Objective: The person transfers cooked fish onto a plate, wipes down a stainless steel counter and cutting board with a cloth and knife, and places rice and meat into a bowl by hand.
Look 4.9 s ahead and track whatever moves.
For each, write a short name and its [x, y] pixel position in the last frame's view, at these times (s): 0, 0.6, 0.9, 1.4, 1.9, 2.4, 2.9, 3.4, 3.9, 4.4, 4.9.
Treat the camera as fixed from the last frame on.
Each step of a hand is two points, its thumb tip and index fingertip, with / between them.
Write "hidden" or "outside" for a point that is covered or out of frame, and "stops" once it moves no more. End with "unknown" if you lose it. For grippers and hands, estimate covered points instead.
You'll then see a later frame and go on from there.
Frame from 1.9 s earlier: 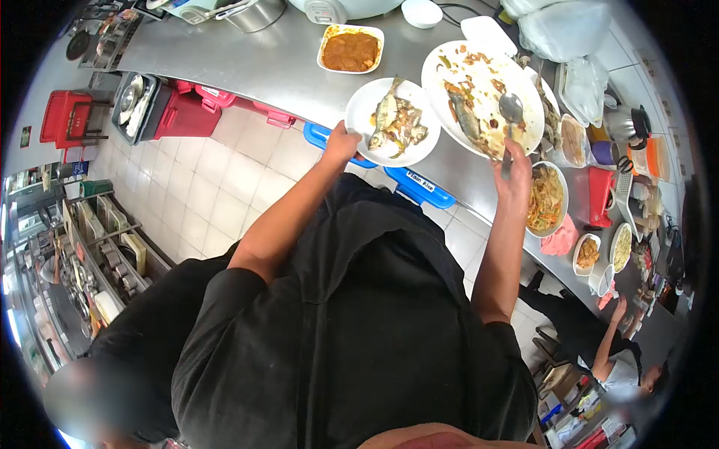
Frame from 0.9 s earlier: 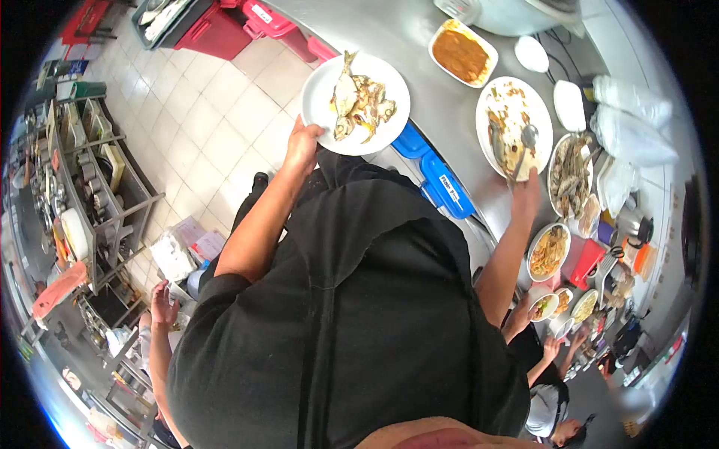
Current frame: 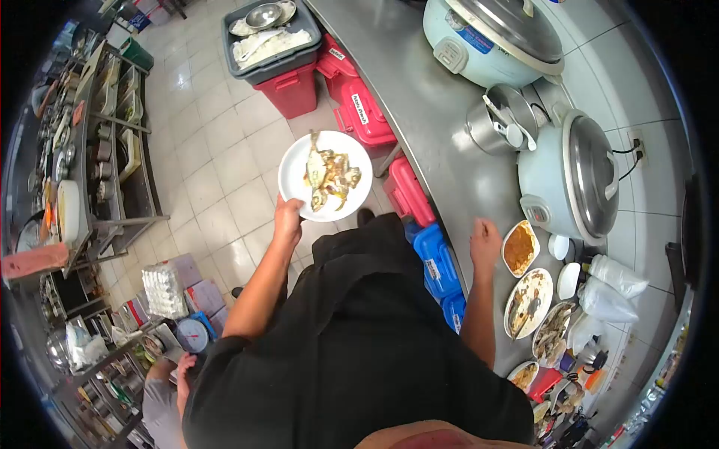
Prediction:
round white plate of cooked fish: [325, 176] [274, 84] [272, 57] [279, 26] [275, 26] [282, 29] [281, 32] [280, 25] [290, 34] [327, 40] [330, 41]
large steel rice cooker lid: [511, 22] [511, 22] [511, 22] [506, 20] outside [497, 9] stops
smaller steel rice cooker lid: [593, 176] [593, 176] [593, 176] [593, 176] [593, 176] [593, 176] [593, 176] [593, 176] [593, 176] [591, 162] [638, 208]
left hand: [300, 203]/[294, 183] [252, 110]/[248, 103] [249, 77]/[249, 72] [254, 42]/[256, 38] [252, 44]/[253, 41] [258, 46]/[259, 43] [257, 49]/[258, 47] [258, 41]/[261, 38] [264, 50]/[269, 47] [299, 55]/[301, 53] [299, 58]/[302, 54]
right hand: [477, 221]/[476, 224] [412, 13]/[413, 11] outside outside outside outside outside outside [620, 88]/[628, 103] [614, 157]/[616, 160] [665, 193]/[662, 194]

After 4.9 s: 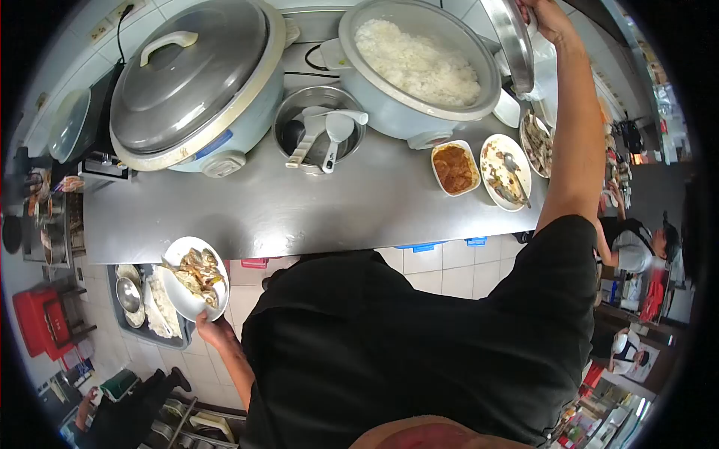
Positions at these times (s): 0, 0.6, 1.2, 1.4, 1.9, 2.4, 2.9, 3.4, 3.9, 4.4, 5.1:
round white plate of cooked fish: [195, 280] [196, 272] [200, 272] [200, 272] [202, 272] [196, 279] [178, 266] [164, 227] [58, 244] hidden hidden
smaller steel rice cooker lid: [511, 39] [486, 46] [447, 48] [424, 49] [425, 47] [418, 59] [418, 59] [418, 59] [418, 59] [418, 59] hidden
left hand: [206, 311]/[200, 303] [201, 306]/[198, 294] [208, 307]/[202, 296] [207, 307]/[200, 293] [207, 306]/[203, 296] [202, 309]/[191, 298] [172, 295]/[173, 285] [189, 338]/[192, 331] [184, 363]/[189, 358] [193, 373]/[196, 369] [214, 382]/[218, 378]
right hand: outside [506, 8]/[505, 14] [462, 6]/[466, 9] [438, 12]/[438, 10] [435, 11]/[436, 6] [238, 213]/[233, 199] [203, 264]/[199, 259] [181, 236]/[179, 228] [70, 237]/[69, 233] unknown

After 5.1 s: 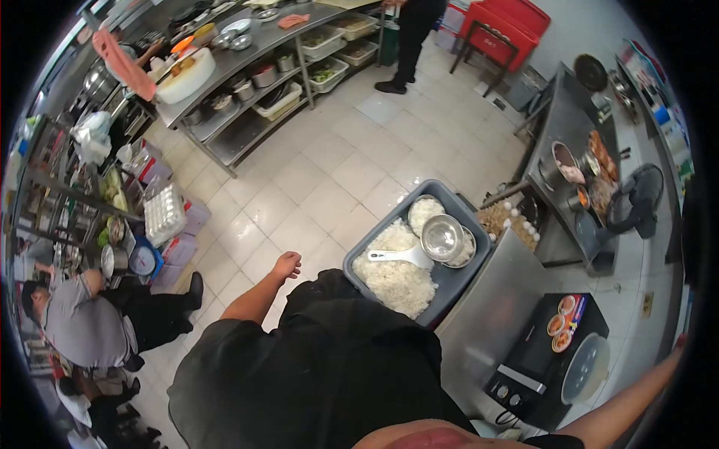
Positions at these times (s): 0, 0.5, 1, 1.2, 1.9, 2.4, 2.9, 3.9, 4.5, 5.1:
pink cleaning cloth: [293, 20] [293, 20] [293, 20] [293, 20] [293, 20] [293, 20] [293, 20] [293, 20] [270, 39] [269, 6]
left hand: [300, 256]/[301, 258] [261, 236]/[263, 238] [225, 205]/[225, 208] [239, 187]/[240, 190] [279, 132]/[279, 137] [285, 131]/[286, 133] [308, 122]/[307, 126] [295, 94]/[296, 99] [275, 98]/[276, 104] [279, 91]/[280, 97]

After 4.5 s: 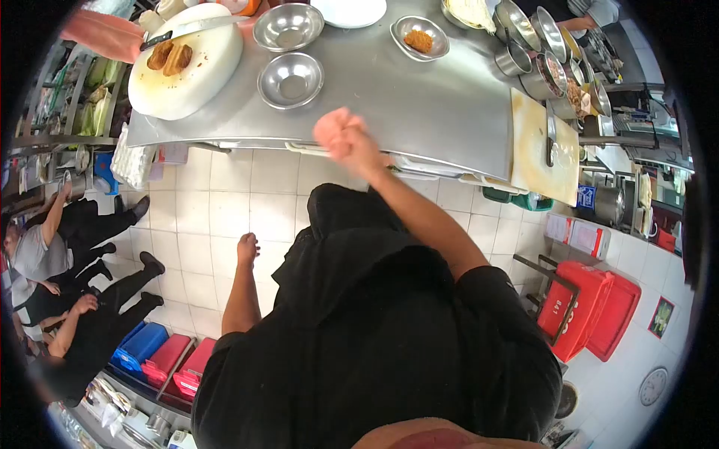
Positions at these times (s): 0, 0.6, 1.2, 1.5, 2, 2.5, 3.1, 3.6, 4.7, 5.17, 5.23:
pink cleaning cloth: [336, 129] [396, 81] [359, 120] [455, 148] [451, 130] [484, 110] outside outside [361, 135] [396, 109] [407, 98]
steel bowl with orange seasoning and dried chilies: [419, 38] [419, 38] [419, 38] [419, 38] [419, 38] [422, 38] [419, 36] [397, 57] [315, 99] [335, 88] [337, 85]
left hand: [254, 234]/[255, 233] [263, 234]/[264, 233] [267, 243]/[268, 242] [269, 184]/[272, 180] [370, 57]/[367, 55] [398, 28]/[393, 28] [398, 37]/[397, 35] [372, 68]/[370, 59] [292, 130]/[291, 118] [318, 117]/[312, 107] [318, 114]/[312, 104]
right hand: [345, 136]/[348, 131] [390, 51]/[389, 51] [362, 136]/[354, 130] [459, 153]/[454, 147] [432, 114]/[428, 100] [496, 84]/[491, 74] outside outside [382, 128]/[378, 127] [389, 103]/[395, 80] [406, 88]/[415, 68]

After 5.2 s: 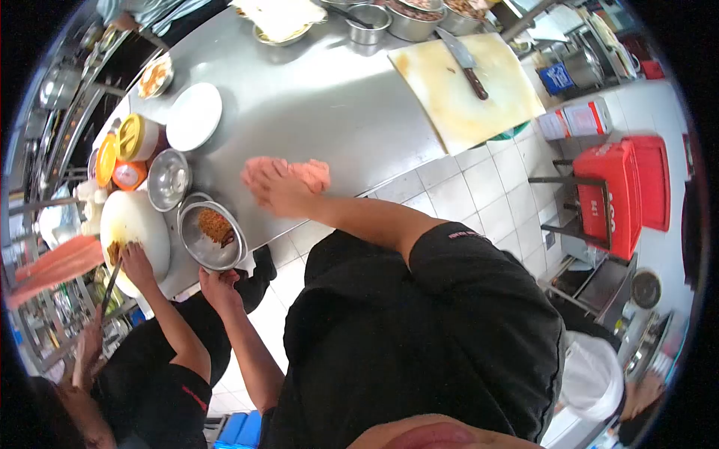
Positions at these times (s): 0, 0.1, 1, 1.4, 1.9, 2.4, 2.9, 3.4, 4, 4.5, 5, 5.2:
pink cleaning cloth: [290, 176] [294, 157] [449, 196] [383, 122] stops
steel bowl with orange seasoning and dried chilies: [211, 235] [212, 229] [264, 124] [258, 97] stops
chef's knife with dark handle: [462, 62] [462, 62] [462, 62] [462, 62] [463, 56] [448, 108] [517, 74] [469, 106] [474, 121] [478, 117] [490, 119] [523, 106]
left hand: [218, 263]/[212, 256] [218, 260]/[211, 252] [250, 158]/[252, 150] [253, 124]/[250, 123] [413, 125]/[399, 98] [414, 135]/[399, 108] [417, 135]/[403, 113] [420, 130]/[406, 109] unknown
right hand: [261, 202]/[250, 180] [267, 173]/[260, 149] [456, 168]/[456, 158] [449, 80]/[456, 69] [481, 82]/[484, 70] [473, 138]/[473, 124] [525, 92]/[524, 90] [505, 130]/[502, 118] [511, 146]/[507, 133] [516, 143]/[513, 131] [523, 145]/[522, 135] [536, 133]/[538, 124]

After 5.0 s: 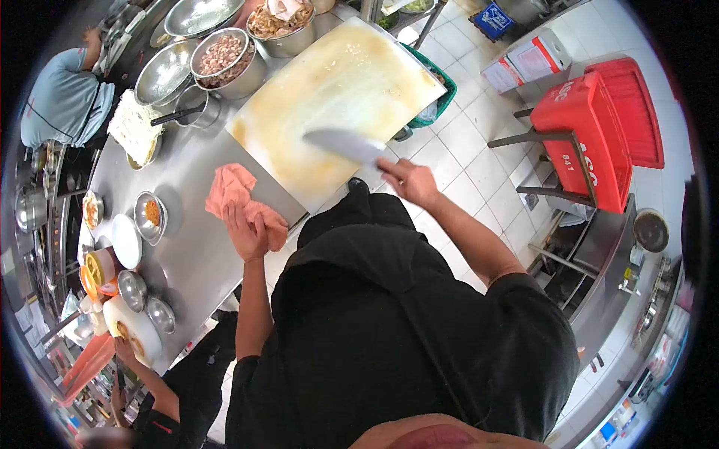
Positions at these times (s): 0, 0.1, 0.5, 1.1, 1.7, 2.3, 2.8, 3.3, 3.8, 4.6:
chef's knife with dark handle: [351, 147] [397, 106] [392, 107] [410, 92] [416, 82] [280, 149] [395, 55] [414, 55] [402, 50] [407, 51]
right hand: [393, 169]/[390, 155] [414, 141]/[415, 127] [413, 142]/[413, 128] [422, 129]/[426, 117] [432, 117]/[436, 106] [313, 170]/[308, 156] [393, 82]/[395, 77] [415, 77]/[419, 72] [396, 74]/[398, 67] [401, 74]/[405, 67]

